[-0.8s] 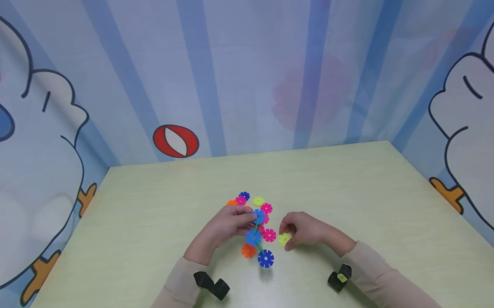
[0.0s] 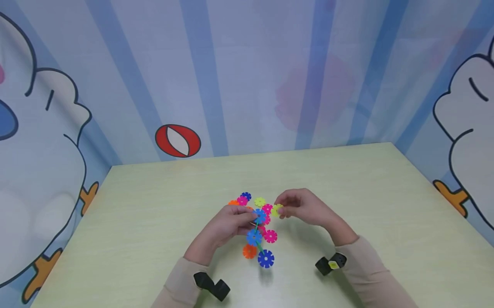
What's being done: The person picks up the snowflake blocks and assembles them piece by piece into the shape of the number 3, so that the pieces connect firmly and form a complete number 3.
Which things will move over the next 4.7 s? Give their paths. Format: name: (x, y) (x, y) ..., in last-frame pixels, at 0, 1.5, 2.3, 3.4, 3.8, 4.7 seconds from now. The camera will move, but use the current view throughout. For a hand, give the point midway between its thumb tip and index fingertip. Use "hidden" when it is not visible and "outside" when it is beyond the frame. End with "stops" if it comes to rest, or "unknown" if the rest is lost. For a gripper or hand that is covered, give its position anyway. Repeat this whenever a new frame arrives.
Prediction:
chain of blue and green snowflake blocks: (255, 238) (254, 239) (254, 250) (248, 247) stops
yellow snowflake block: (277, 210) (268, 212) (265, 220) (258, 218) stops
pink snowflake block: (271, 236) (271, 236) (271, 236) (270, 236) (269, 234) (272, 214)
right hand: (274, 205) (267, 209) (263, 215) (266, 227) (266, 230) (270, 205)

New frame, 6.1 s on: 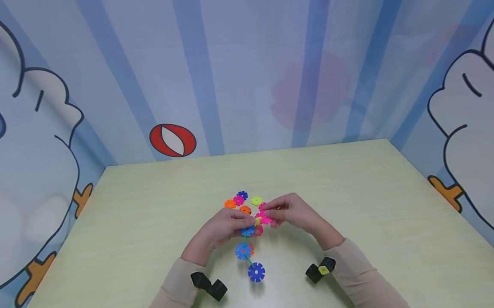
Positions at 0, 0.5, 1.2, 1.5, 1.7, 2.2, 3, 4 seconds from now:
chain of blue and green snowflake blocks: (243, 251) (240, 251) (243, 263) (244, 265) (244, 264) (239, 257) (248, 260) (252, 262)
yellow snowflake block: (257, 222) (256, 222) (251, 231) (250, 232) (248, 230) (236, 225) (240, 228) (243, 230)
pink snowflake block: (266, 218) (264, 221) (260, 226) (258, 227) (257, 223) (242, 216) (243, 219) (247, 220)
pink snowflake block: (258, 231) (258, 231) (258, 231) (258, 231) (258, 231) (256, 229) (264, 222) (258, 215)
left hand: (257, 216) (255, 216) (258, 216) (256, 217) (253, 217) (241, 210) (242, 215) (246, 215)
right hand: (261, 208) (260, 209) (255, 214) (253, 214) (254, 211) (253, 222) (263, 217) (256, 209)

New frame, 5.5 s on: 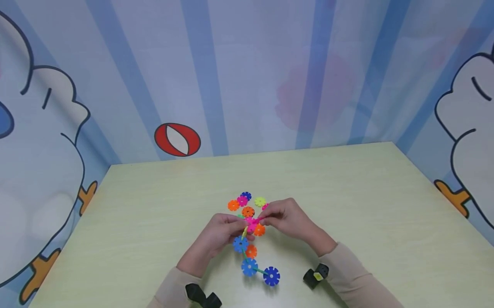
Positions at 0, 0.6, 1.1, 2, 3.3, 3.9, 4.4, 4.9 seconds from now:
chain of blue and green snowflake blocks: (249, 267) (253, 272) (246, 276) (236, 270) (238, 273) (239, 275) (238, 278) (236, 279)
yellow snowflake block: (245, 233) (246, 237) (237, 242) (227, 235) (230, 237) (232, 241) stops
pink snowflake block: (251, 225) (251, 229) (243, 233) (234, 227) (236, 229) (238, 231) (240, 235) (240, 236)
pink snowflake block: (259, 220) (258, 223) (252, 224) (241, 218) (245, 220) (247, 223) (248, 225) (247, 228)
orange snowflake block: (251, 252) (251, 252) (251, 252) (249, 252) (260, 217) (258, 219) (257, 223) (256, 224)
left hand: (250, 218) (252, 219) (250, 220) (240, 214) (243, 217) (245, 219) stops
right hand: (258, 217) (257, 217) (250, 219) (245, 245) (257, 208) (256, 210) (254, 213) (254, 215)

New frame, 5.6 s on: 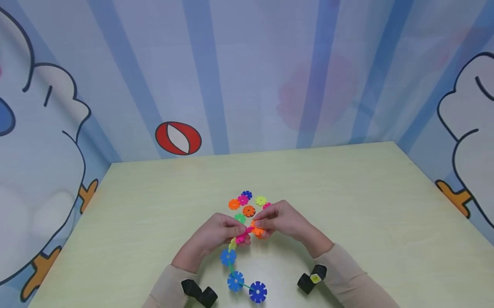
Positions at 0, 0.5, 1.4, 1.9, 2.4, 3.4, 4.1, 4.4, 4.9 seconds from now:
chain of blue and green snowflake blocks: (235, 281) (248, 288) (245, 291) (244, 290) (244, 289) (244, 288) (245, 288) (246, 289) (248, 292)
yellow snowflake block: (232, 246) (237, 254) (230, 259) (228, 258) (228, 257) (229, 258) (228, 258) stops
pink snowflake block: (242, 238) (241, 243) (232, 247) (231, 246) (230, 246) (230, 246) stops
pink snowflake block: (250, 230) (248, 236) (239, 240) stops
orange snowflake block: (257, 228) (256, 230) (247, 233) (245, 231) (245, 231) (244, 231) (244, 232) stops
right hand: (254, 218) (253, 219) (258, 221) (256, 225) (259, 224) (255, 223) (254, 228) stops

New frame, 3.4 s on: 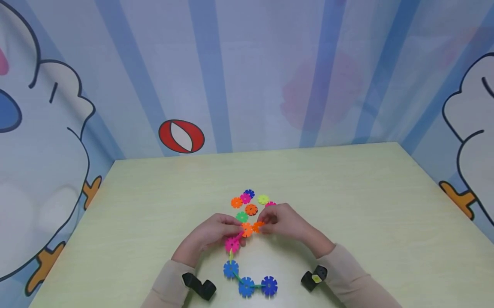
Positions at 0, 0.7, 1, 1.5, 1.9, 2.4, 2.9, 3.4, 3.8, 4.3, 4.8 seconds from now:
chain of blue and green snowflake blocks: (246, 287) (247, 286) (248, 287) (250, 290) (258, 295) stops
yellow snowflake block: (231, 256) (230, 256) (231, 257) (233, 259) (234, 269) stops
pink snowflake block: (232, 245) (232, 245) (233, 246) (233, 248) (232, 257) stops
pink snowflake block: (239, 236) (239, 237) (239, 237) (240, 240) (236, 249) stops
orange snowflake block: (246, 229) (246, 231) (246, 231) (247, 233) (242, 240) stops
orange snowflake block: (258, 226) (257, 229) (256, 230) (255, 231) (251, 235) stops
pink snowflake block: hidden hidden hidden hidden hidden (267, 216) (267, 216) (268, 216) (269, 218) (262, 226) (258, 228)
right hand: (257, 222) (256, 227) (256, 227) (255, 228) (252, 230) (268, 206) (263, 210) (263, 212) (265, 212) (261, 219) (258, 219)

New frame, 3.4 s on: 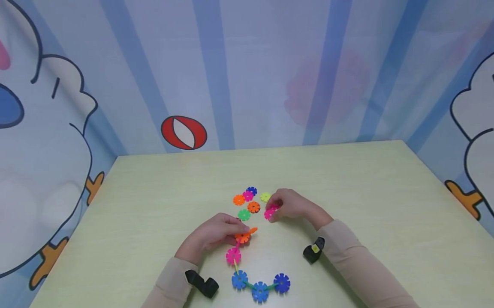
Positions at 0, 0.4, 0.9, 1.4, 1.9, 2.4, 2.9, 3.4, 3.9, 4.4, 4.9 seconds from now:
yellow snowflake block: (236, 267) (236, 267) (236, 267) (235, 267) (236, 266) (236, 266) (238, 275) (239, 279) stops
pink snowflake block: (234, 256) (234, 256) (234, 256) (233, 255) (234, 256) (233, 256) (234, 264) (234, 269) stops
pink snowflake block: (270, 214) (272, 216) (264, 224) (260, 225) (260, 227) (259, 228) (257, 230) stops
right hand: (266, 210) (267, 210) (263, 217) (260, 217) (260, 217) (259, 219) (255, 221) (261, 209) (272, 196) (270, 199) (273, 202)

